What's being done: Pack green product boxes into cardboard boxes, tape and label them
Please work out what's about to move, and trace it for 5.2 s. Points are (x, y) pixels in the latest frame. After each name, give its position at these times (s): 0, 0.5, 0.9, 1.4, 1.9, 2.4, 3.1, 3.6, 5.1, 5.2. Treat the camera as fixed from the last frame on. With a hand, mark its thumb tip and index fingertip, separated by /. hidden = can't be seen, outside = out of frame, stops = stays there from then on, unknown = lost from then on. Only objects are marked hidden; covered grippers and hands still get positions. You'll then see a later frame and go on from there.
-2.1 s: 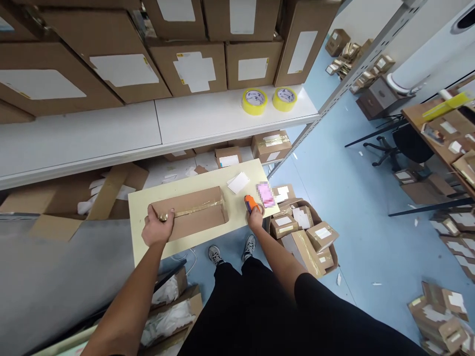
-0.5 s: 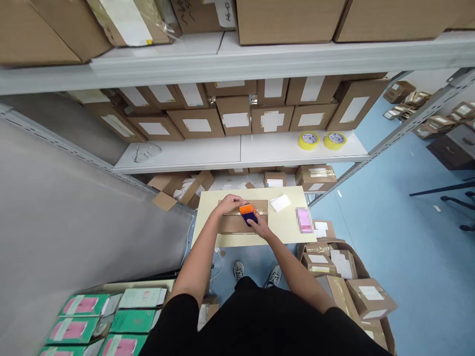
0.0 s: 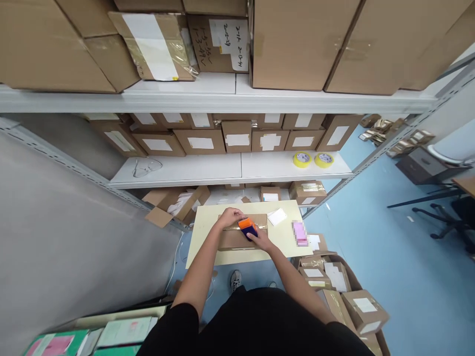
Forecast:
brown cardboard box: (239, 234) (239, 234) (239, 234) (239, 234) (239, 234) (241, 232) (241, 230) (215, 228) (226, 220) (217, 220)
orange and blue tape dispenser: (247, 228) (246, 227) (249, 228) (244, 227) (244, 227) (244, 227) (284, 230) (225, 221) (249, 219) (226, 215)
left hand: (245, 217)/(244, 218) (224, 213)/(226, 215) (205, 220)/(207, 220) (210, 230)/(211, 232) (217, 232)/(216, 231) (222, 225)/(221, 223) (220, 225)/(222, 224) (193, 220)/(196, 219) (208, 210)/(207, 209) (199, 208)/(196, 207)
right hand: (248, 233)/(248, 225) (247, 228)/(254, 230) (249, 228)/(257, 232) (243, 226)/(253, 231) (240, 227)/(251, 229) (238, 228)/(251, 224) (279, 229)/(291, 230) (221, 219)/(235, 221) (249, 216)/(257, 223) (228, 214)/(235, 218)

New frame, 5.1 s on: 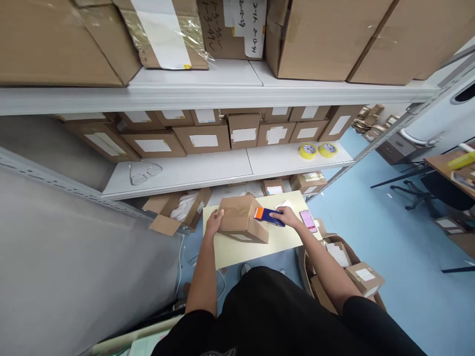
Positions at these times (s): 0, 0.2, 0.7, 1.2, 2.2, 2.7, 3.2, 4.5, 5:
brown cardboard box: (242, 219) (233, 220) (242, 224) (262, 227) hidden (236, 228) (247, 224) stops
orange and blue tape dispenser: (268, 216) (245, 214) (235, 222) (258, 224) hidden (239, 222) (264, 218) (286, 217) (279, 230)
left hand: (222, 211)/(218, 210) (212, 210)/(207, 209) (220, 221)/(218, 217) (242, 222)/(237, 221) unknown
right hand: (269, 213)/(276, 218) (247, 213)/(254, 216) (234, 221)/(241, 220) (257, 226)/(263, 221) unknown

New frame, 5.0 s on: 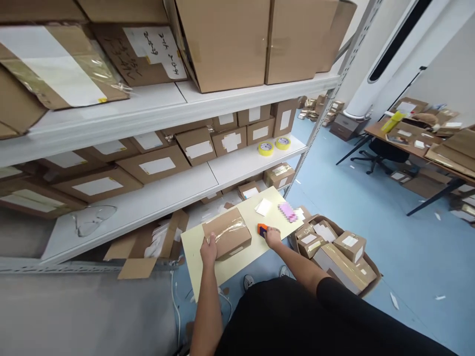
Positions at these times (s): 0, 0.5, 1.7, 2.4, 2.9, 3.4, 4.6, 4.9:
brown cardboard box: (227, 233) (227, 235) (233, 226) (234, 221) stops
white shipping label: hidden hidden hidden (264, 204) (263, 207) (267, 200) (276, 200) (254, 203)
left hand: (212, 235)/(210, 237) (212, 234)/(211, 236) (225, 249)/(227, 245) (245, 220)/(243, 214) (263, 209)/(261, 208) (265, 203)/(265, 204) (273, 206)/(269, 207) (257, 210)/(255, 214)
right hand: (266, 233)/(267, 232) (274, 227)/(272, 226) (251, 231)/(250, 232) (268, 210)/(268, 202) (270, 213)/(266, 207) (271, 203)/(269, 197) (276, 193)/(272, 187) (265, 200)/(261, 198)

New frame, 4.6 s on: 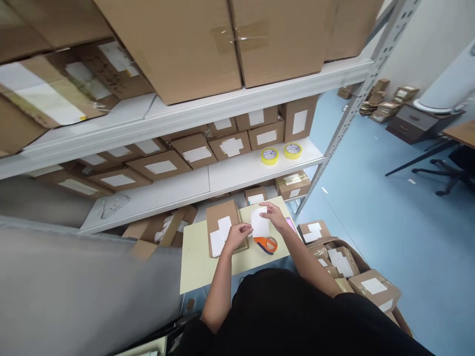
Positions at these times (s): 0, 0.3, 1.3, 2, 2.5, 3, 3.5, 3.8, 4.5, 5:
white shipping label: (260, 222) (231, 222) (227, 220) (239, 230) (228, 234) (170, 244) (111, 277) (103, 291) (203, 245) (230, 236)
white label backing paper: hidden hidden hidden hidden hidden (201, 224) (152, 240) (135, 241) hidden hidden
left hand: (254, 229)/(252, 227) (230, 231)/(231, 233) (226, 229)/(227, 229) (234, 228)/(240, 229) (226, 235)/(232, 241) (159, 246)/(170, 247) (98, 289)/(115, 286) (97, 297)/(112, 294) (203, 249)/(203, 244) (227, 243)/(224, 246)
right hand: (260, 215)/(259, 206) (243, 222)/(242, 217) (243, 227)/(243, 229) (243, 230)/(243, 233) (228, 233)/(232, 234) (212, 224)/(219, 227) (155, 239)/(162, 233) (138, 245)/(147, 242) (204, 240)/(208, 240) (236, 240)/(239, 237)

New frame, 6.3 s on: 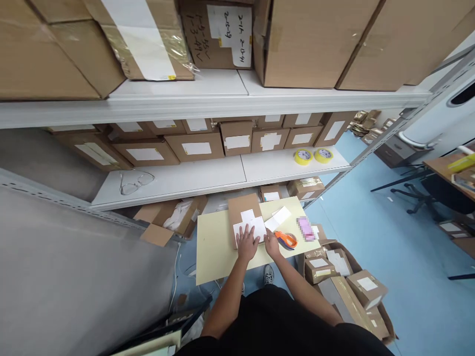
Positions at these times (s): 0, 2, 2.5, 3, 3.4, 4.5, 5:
brown cardboard box: (246, 219) (350, 259) (413, 311) (419, 321) (401, 319) (409, 339) (409, 339)
left hand: (257, 237)/(254, 227) (377, 286)/(369, 262) (461, 343)/(450, 314) outside outside/(465, 304) (337, 244)/(332, 231) (272, 233)/(270, 224)
right hand: (263, 233)/(261, 228) (392, 316)/(398, 307) unknown

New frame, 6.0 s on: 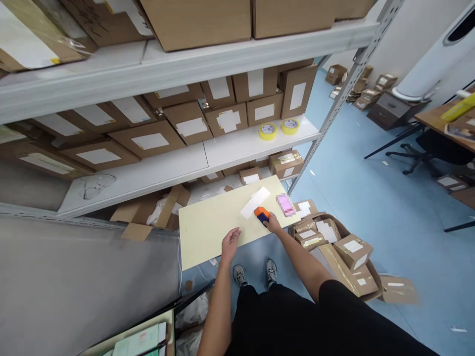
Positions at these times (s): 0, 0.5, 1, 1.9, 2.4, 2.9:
orange and blue tape dispenser: (262, 215) (237, 215) (214, 224) (241, 166) (234, 146) (237, 143)
left hand: (239, 232)/(239, 229) (210, 209)/(214, 203) (195, 215)/(201, 216) (215, 181)/(189, 166) (206, 194)/(196, 183) (178, 218)/(172, 214)
right hand: (265, 221)/(265, 216) (233, 228)/(236, 216) (212, 234)/(216, 224) (244, 173)/(244, 166) (240, 152)/(237, 143) (209, 186)/(204, 177)

